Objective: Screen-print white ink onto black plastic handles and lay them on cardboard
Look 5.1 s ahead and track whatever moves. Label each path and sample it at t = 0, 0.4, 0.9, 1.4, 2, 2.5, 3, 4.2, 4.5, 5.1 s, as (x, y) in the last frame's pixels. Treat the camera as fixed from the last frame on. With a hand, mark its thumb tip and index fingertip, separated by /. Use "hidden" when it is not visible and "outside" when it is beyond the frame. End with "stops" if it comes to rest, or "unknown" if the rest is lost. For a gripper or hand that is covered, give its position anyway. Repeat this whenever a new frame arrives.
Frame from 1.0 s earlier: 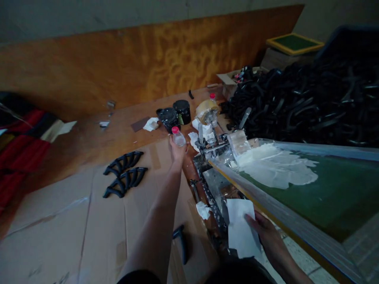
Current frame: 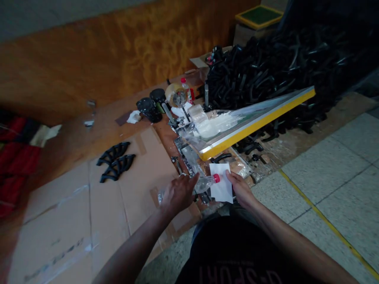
clear plastic bottle with red cap: (200, 185) (211, 184) (215, 185) (212, 187) (190, 195) (175, 191) (153, 148) (163, 136) stops
white tissue: (221, 182) (230, 176) (233, 174) (228, 154) (218, 160) (221, 165) (238, 178) (226, 169) (223, 172) (217, 178)
black plastic handle: (168, 200) (168, 200) (168, 200) (168, 200) (168, 200) (168, 200) (168, 200) (177, 196) (212, 191) (213, 194)
left hand: (191, 192)/(199, 175) (203, 191)/(210, 173) (207, 195)/(211, 176) (222, 198)/(207, 180) (204, 200)/(188, 193) (190, 192)/(176, 188) (164, 142)/(156, 141) (181, 202)/(179, 201) (213, 198)/(210, 191) (210, 200)/(210, 192)
right hand: (226, 171)/(221, 176) (236, 165)/(229, 169) (238, 163)/(230, 167) (232, 156)/(223, 151) (219, 171)/(211, 165) (218, 174)/(211, 170) (235, 163)/(233, 168) (225, 164)/(222, 165) (216, 181)/(206, 178) (220, 188)/(208, 185)

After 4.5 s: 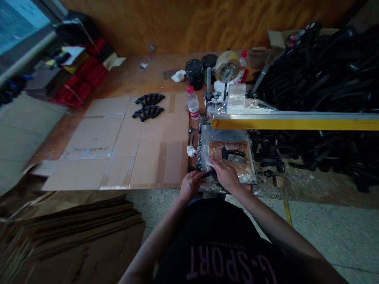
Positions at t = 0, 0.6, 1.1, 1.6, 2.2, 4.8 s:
white tissue: (227, 165) (219, 167) (226, 168) (231, 185) (270, 173) hidden
black plastic handle: (207, 174) (207, 176) (209, 172) (206, 170) (242, 159) hidden
left hand: (205, 179)/(206, 172) (202, 179)/(205, 173) (204, 180)/(205, 173) (202, 179)/(203, 172) (232, 169)/(235, 162) unknown
right hand: (216, 167)/(209, 159) (216, 176)/(207, 167) (227, 168)/(221, 161) (235, 177)/(231, 180) (272, 167)/(268, 166) (311, 125)/(304, 124)

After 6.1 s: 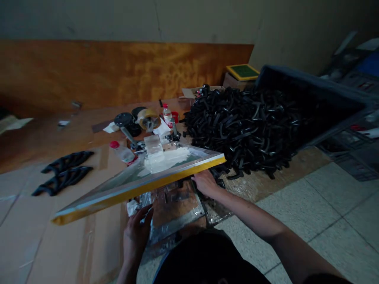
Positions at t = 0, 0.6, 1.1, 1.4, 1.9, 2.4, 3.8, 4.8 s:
screen-printing frame with yellow edge: (154, 174) (154, 174) (164, 171) (166, 189) (171, 194) (171, 194) (173, 166) (168, 165)
ink-covered squeegee: (154, 148) (154, 148) (154, 148) (154, 148) (161, 173) (167, 197) (153, 148) (153, 148)
black plastic handle: hidden hidden (165, 198) hidden hidden hidden (157, 202) (159, 203)
left hand: (152, 212)/(151, 207) (147, 212)/(147, 207) (100, 189)/(110, 181) (106, 199)/(126, 188) (149, 213)/(144, 204) (151, 213)/(147, 204) (110, 181)/(119, 174) (170, 207)/(176, 204)
right hand: (193, 177)/(192, 173) (241, 136)/(236, 133) (176, 199)/(168, 195) unknown

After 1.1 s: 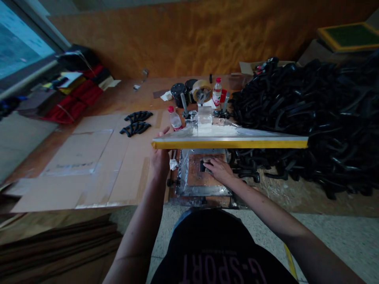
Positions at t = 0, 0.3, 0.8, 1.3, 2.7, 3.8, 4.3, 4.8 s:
screen-printing frame with yellow edge: (222, 138) (220, 155) (210, 165) (210, 165) (226, 138) (224, 135) stops
ink-covered squeegee: (205, 118) (205, 118) (205, 143) (205, 166) (205, 118) stops
left hand: (166, 138)/(171, 135) (169, 146)/(180, 145) (188, 173)/(184, 164) (188, 173)/(186, 166) (174, 134)/(179, 131) (207, 175)/(211, 175) (211, 179)/(214, 181) (211, 178)/(213, 182)

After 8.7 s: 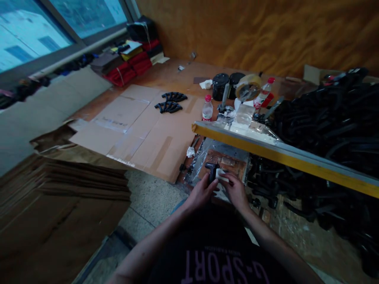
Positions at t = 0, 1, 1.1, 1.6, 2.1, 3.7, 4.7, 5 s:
white tissue: (221, 175) (203, 173) (200, 171) (203, 173) (235, 187) hidden hidden hidden
screen-printing frame with yellow edge: (269, 146) (269, 146) (269, 146) (269, 146) (269, 146) (269, 146) (237, 171) (229, 169)
ink-covered squeegee: (244, 117) (244, 117) (244, 117) (244, 117) (244, 117) (244, 117) (244, 117) (232, 144)
black plastic handle: (212, 173) (199, 183) (199, 183) (199, 184) (203, 183) hidden hidden hidden
left hand: (217, 180)/(217, 177) (203, 190)/(197, 191) (203, 190)/(197, 191) (203, 190)/(196, 191) (206, 190)/(199, 192) (211, 155)/(206, 158) (200, 156)/(205, 156) (202, 168)/(202, 159)
right hand: (222, 178)/(220, 174) (207, 185)/(199, 179) (206, 184)/(198, 178) (208, 185)/(200, 181) (239, 180)/(235, 180) (338, 153)/(326, 151) (270, 159)/(266, 154) (234, 147)/(236, 137)

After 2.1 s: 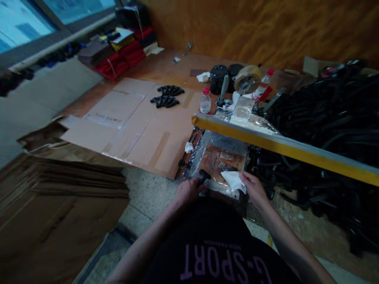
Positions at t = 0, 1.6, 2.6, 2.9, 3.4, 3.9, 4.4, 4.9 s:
screen-printing frame with yellow edge: (272, 140) (272, 140) (236, 165) (228, 164) (228, 163) (228, 164) (261, 146) (268, 141)
ink-covered squeegee: (243, 110) (243, 110) (243, 110) (231, 138) (223, 169) (225, 159) (241, 109) (241, 109)
left hand: (205, 185)/(198, 187) (210, 150)/(205, 153) (199, 152)/(203, 151) (201, 163)/(200, 154) (201, 163)/(201, 157) (201, 163)/(201, 156) (201, 120)/(210, 121) (204, 122)/(211, 116)
right hand: (238, 174)/(233, 174) (332, 145)/(321, 143) (268, 152)/(264, 147) (232, 142)/(234, 132) (230, 172)/(226, 172) (226, 163)/(222, 159) (280, 137)/(278, 135) (230, 163)/(233, 161)

